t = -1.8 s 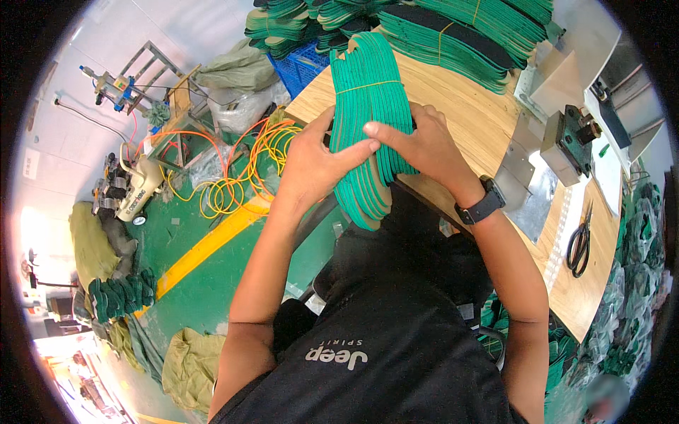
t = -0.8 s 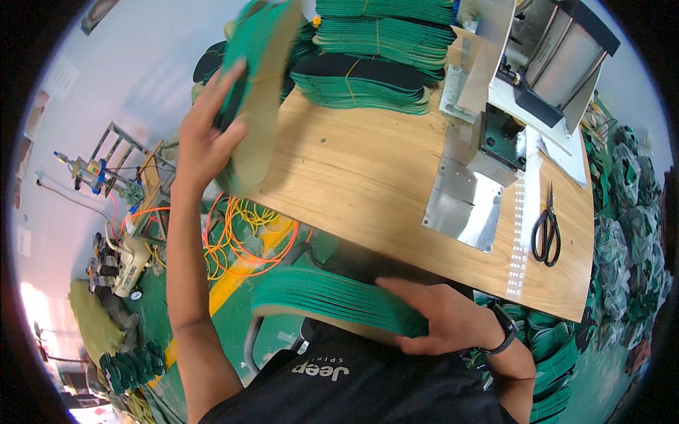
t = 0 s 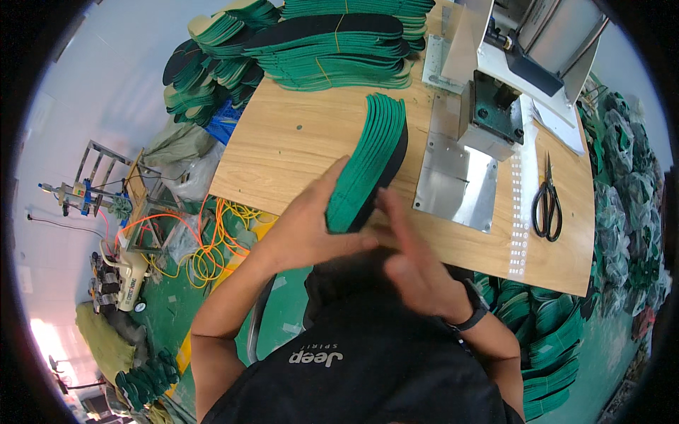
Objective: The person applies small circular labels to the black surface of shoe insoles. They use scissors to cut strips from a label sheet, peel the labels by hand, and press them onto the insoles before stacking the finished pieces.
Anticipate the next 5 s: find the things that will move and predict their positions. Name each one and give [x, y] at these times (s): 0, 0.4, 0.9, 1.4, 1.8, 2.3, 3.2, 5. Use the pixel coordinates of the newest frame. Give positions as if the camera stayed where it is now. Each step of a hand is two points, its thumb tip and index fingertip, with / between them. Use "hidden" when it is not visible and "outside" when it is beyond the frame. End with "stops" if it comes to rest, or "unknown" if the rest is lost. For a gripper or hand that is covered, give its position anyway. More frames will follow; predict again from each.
stack of plain black and green insoles: [371, 161] [371, 206] [375, 208] [386, 201] [410, 187] [419, 177] [418, 138] [420, 142]
clear label strip with white logos: [518, 212] [518, 212] [518, 212] [518, 212] [518, 212] [518, 212] [518, 212] [465, 247]
black scissors: [547, 201] [547, 201] [547, 201] [547, 201] [547, 201] [547, 201] [547, 201] [566, 265]
left hand: [359, 222]/[355, 167] [318, 235]/[334, 158] [335, 211]/[331, 153] [322, 208]/[313, 161] [346, 159]/[344, 131] [348, 191]/[355, 130] [347, 140]/[355, 82] [466, 239]/[470, 241]
right hand: [374, 265]/[388, 202] [389, 238]/[388, 190] [422, 244]/[434, 173] [437, 241]/[457, 181] [475, 204]/[484, 184] [473, 226]/[491, 174] [473, 177]/[494, 156] [546, 279]/[559, 246]

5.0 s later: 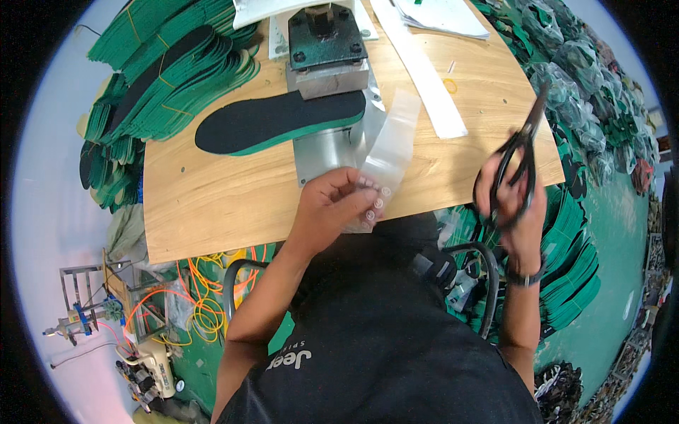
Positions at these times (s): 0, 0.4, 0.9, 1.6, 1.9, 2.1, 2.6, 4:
clear label strip with white logos: [373, 199] [381, 211] [386, 226] [375, 222] [374, 251] [312, 219] [336, 200] [360, 155]
black scissors: [515, 164] [454, 246] [447, 247] [490, 117] stops
blank clear film piece: [399, 125] [401, 133] [428, 167] [384, 143] [386, 188] [487, 202] hidden hidden
left hand: [369, 192]/[379, 190] [377, 188]/[384, 191] [394, 202]/[393, 208] [380, 205]/[381, 214] [369, 234]/[369, 239] [304, 206]/[316, 204] [313, 179]/[330, 172] [295, 132]/[281, 92]
right hand: [494, 193]/[497, 146] [462, 307]/[437, 223] [453, 301]/[431, 229] [502, 145]/[503, 102] [436, 233]/[429, 208] [502, 244]/[502, 188] [345, 211]/[344, 209] [354, 116]/[349, 128]

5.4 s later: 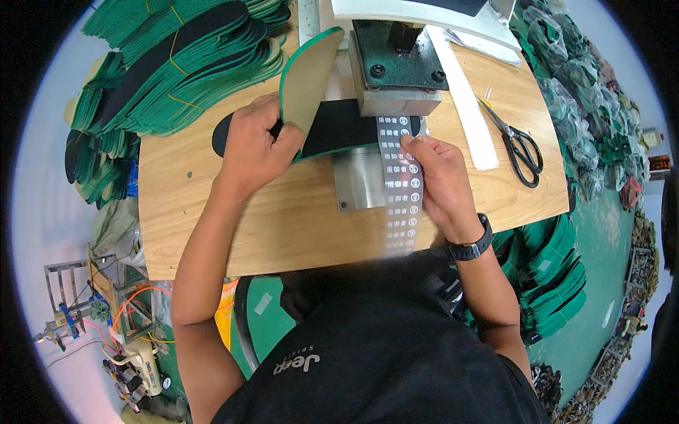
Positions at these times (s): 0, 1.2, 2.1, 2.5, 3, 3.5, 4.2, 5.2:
clear label strip with white logos: [401, 182] [416, 186] [398, 191] [423, 192] [400, 190] [397, 198] [399, 194] [410, 195]
stack of logo-printed insoles: [308, 79] [297, 73] [336, 94] [310, 94] [283, 74] [339, 98] [273, 73] [291, 75]
left hand: [292, 125]/[293, 120] [287, 115]/[286, 111] [334, 154]/[319, 94] [302, 125]/[297, 117] [282, 112]/[279, 124] [330, 155]/[317, 96] [275, 112]/[276, 117] [302, 116]/[296, 101]
right hand: [407, 140]/[400, 152] [425, 149]/[416, 158] [407, 141]/[401, 162] [438, 141]/[429, 151] [405, 143]/[402, 163] [406, 144]/[399, 164] [402, 139]/[397, 158] [420, 144]/[413, 160]

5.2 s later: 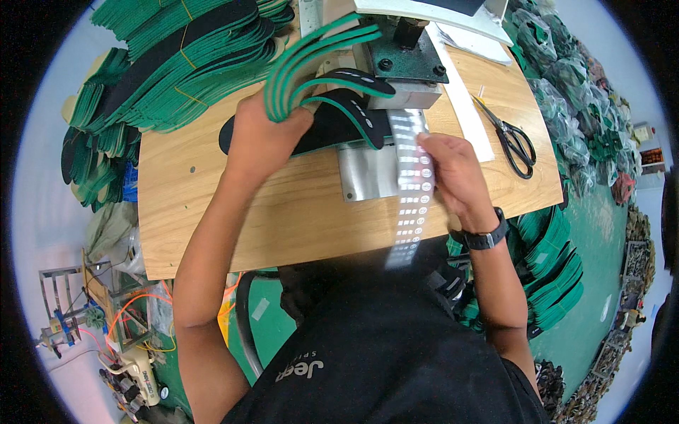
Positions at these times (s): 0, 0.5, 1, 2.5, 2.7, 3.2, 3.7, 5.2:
clear label strip with white logos: [414, 185] [402, 187] [405, 187] [398, 188] [396, 189] [398, 189] [406, 189] [456, 109]
black scissors: [510, 140] [510, 140] [510, 140] [510, 140] [510, 140] [510, 140] [510, 140] [549, 201]
stack of logo-printed insoles: [302, 69] [281, 65] [308, 88] [269, 68] [267, 71] [341, 90] [316, 78] [342, 261]
single black insole with double logo: hidden hidden hidden hidden hidden hidden [346, 120] [335, 145]
left hand: [313, 108]/[306, 94] [297, 111]/[293, 102] [327, 143]/[315, 104] [290, 107]/[287, 99] [292, 108]/[287, 98] [328, 146]/[322, 78] [311, 137]/[306, 99] [320, 286]/[309, 181]
right hand: [422, 137]/[416, 153] [404, 134]/[401, 153] [414, 139]/[407, 152] [399, 127]/[397, 149] [395, 125]/[397, 148] [403, 140]/[400, 162] [422, 138]/[415, 154] [548, 167]/[537, 164]

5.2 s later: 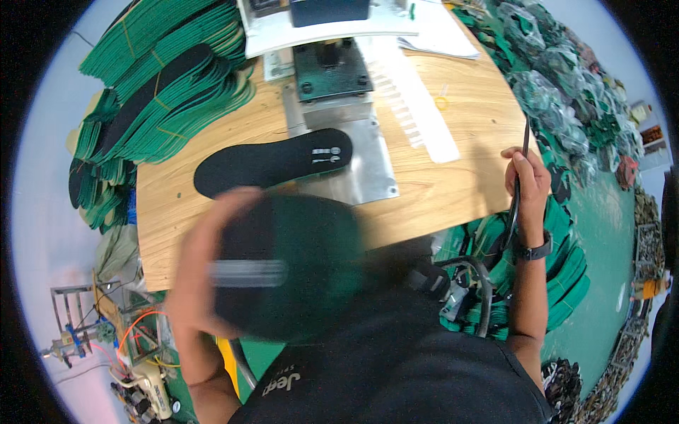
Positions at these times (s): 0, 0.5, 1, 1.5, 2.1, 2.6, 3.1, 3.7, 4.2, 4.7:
stack of plain black and green insoles: [274, 170] [274, 170] [272, 171] [275, 195] [282, 198] [274, 179] [236, 229] [236, 229] [257, 173] [262, 182]
black scissors: [518, 191] [551, 273] [443, 250] [358, 252] [340, 261] [445, 184] [444, 165] stops
stack of logo-printed insoles: [286, 265] [503, 120] [488, 117] stops
single black insole with double logo: [274, 161] [274, 161] [268, 162] [271, 188] [277, 191] [281, 193] [347, 241] [450, 146] [415, 124] [428, 108]
left hand: [263, 287]/[242, 197] [507, 134]/[521, 103] [294, 177]/[290, 141] [305, 206]/[301, 154] [305, 211]/[299, 156] [292, 210]/[278, 177] [246, 230]/[302, 220] [327, 206]/[332, 197] [273, 187]/[274, 146] [266, 178]/[269, 147]
right hand: [517, 155]/[506, 154] [572, 248]/[555, 231] [438, 226]/[424, 195] [346, 234]/[336, 205] [341, 232]/[330, 202] [447, 145]/[448, 115] [342, 259]/[340, 215] [443, 152]/[421, 155] [381, 139]/[386, 165] [374, 129]/[382, 158]

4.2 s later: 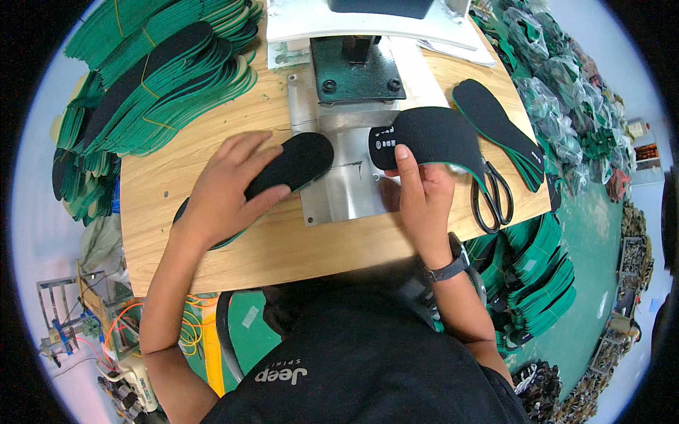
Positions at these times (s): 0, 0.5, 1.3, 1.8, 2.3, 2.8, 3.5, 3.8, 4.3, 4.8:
single black insole with double logo: [435, 136] [454, 124] [443, 127] [450, 135] [451, 118] [444, 122] [449, 126] [439, 131] [432, 124] [431, 117]
left hand: [275, 194]/[278, 148] [267, 183]/[272, 147] [268, 185]/[272, 147] [284, 209]/[273, 147] stops
right hand: [400, 151]/[400, 177] [395, 141]/[399, 172] [400, 140]/[394, 167] [400, 137]/[400, 181] [402, 135]/[406, 172] [403, 137]/[396, 168] [404, 144]/[399, 154] [412, 147]/[404, 150] [402, 136]/[400, 141] [404, 143]/[405, 161]

